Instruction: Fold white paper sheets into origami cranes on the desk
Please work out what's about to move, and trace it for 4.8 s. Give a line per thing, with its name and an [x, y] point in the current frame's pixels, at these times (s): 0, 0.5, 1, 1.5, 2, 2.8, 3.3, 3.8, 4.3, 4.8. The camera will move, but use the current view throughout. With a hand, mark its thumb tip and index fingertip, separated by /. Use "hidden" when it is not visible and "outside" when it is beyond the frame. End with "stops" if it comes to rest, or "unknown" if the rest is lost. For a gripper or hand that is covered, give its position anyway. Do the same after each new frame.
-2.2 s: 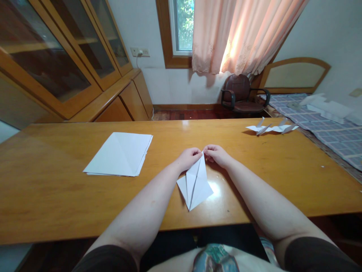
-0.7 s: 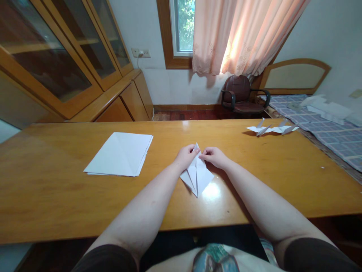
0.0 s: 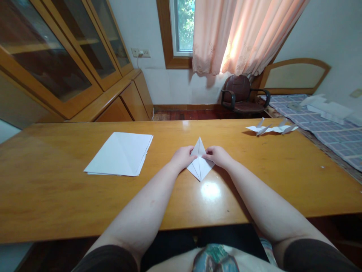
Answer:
left hand: [196, 157]/[197, 153] [197, 154]/[195, 157] [196, 157]/[199, 154] [205, 169]/[198, 151] [206, 169]/[196, 150] [205, 169]/[199, 153] [205, 172]/[200, 154] [205, 172]/[200, 155] [206, 172]/[201, 154] [205, 164]/[202, 153]
right hand: [203, 156]/[207, 158] [200, 154]/[206, 159] [201, 157]/[203, 152] [201, 158]/[199, 147] [208, 157]/[207, 145] [202, 153]/[196, 149] [200, 154]/[197, 147] [198, 154]/[197, 146] [197, 151]/[196, 144] [198, 148]/[196, 141]

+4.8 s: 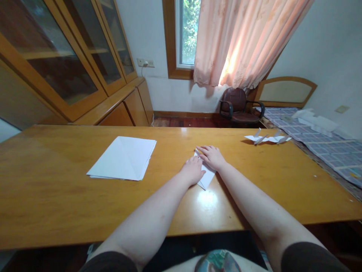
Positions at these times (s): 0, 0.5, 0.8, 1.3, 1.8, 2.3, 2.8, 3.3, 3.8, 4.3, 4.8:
left hand: [206, 171]/[202, 160] [205, 172]/[202, 160] [203, 168]/[202, 160] [202, 167]/[196, 155] stops
right hand: [199, 155]/[197, 147] [198, 153]/[197, 146] [199, 153]/[196, 149] [199, 156]/[197, 152] [199, 155]/[197, 152] [199, 155]/[196, 151] [198, 152]/[196, 147] [199, 153]/[197, 151] [207, 163]/[207, 165] [202, 166]/[206, 164] [198, 165]/[204, 163]

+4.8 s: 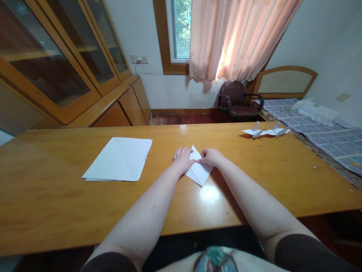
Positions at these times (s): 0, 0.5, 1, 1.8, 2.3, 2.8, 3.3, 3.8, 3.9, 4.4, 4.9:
partly folded white origami paper: [199, 168] [198, 167] [200, 167] [202, 166] [203, 163] [201, 164] [201, 162] [201, 160] [200, 159] [197, 152] [195, 149]
left hand: [195, 160]/[192, 151] [191, 165]/[184, 147] [194, 163]/[193, 156] [197, 161]/[194, 162] [198, 158]/[191, 161] [195, 159]/[183, 145] [193, 156]/[190, 151] [193, 155]/[191, 151] [192, 154]/[190, 149] [193, 149]/[189, 149] [191, 146]/[184, 140]
right hand: [197, 162]/[203, 160] [202, 162]/[206, 158] [202, 163]/[202, 156] [199, 161]/[202, 160] [204, 160]/[209, 159] [204, 160]/[208, 157] [206, 158]/[210, 156] [203, 152]/[203, 153] [202, 151]/[202, 151] [194, 160]/[192, 152] [200, 147]/[199, 145]

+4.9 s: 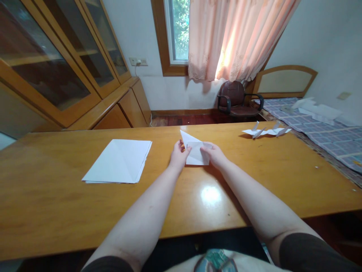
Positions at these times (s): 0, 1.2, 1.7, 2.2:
partly folded white origami paper: [195, 150] [199, 165] [198, 160] [199, 157]
left hand: [191, 147]/[184, 141] [194, 162]/[196, 157] [201, 173]/[198, 154] [203, 172]/[204, 166]
right hand: [200, 148]/[199, 146] [200, 157]/[197, 157] [200, 154]/[197, 146] [200, 154]/[197, 151]

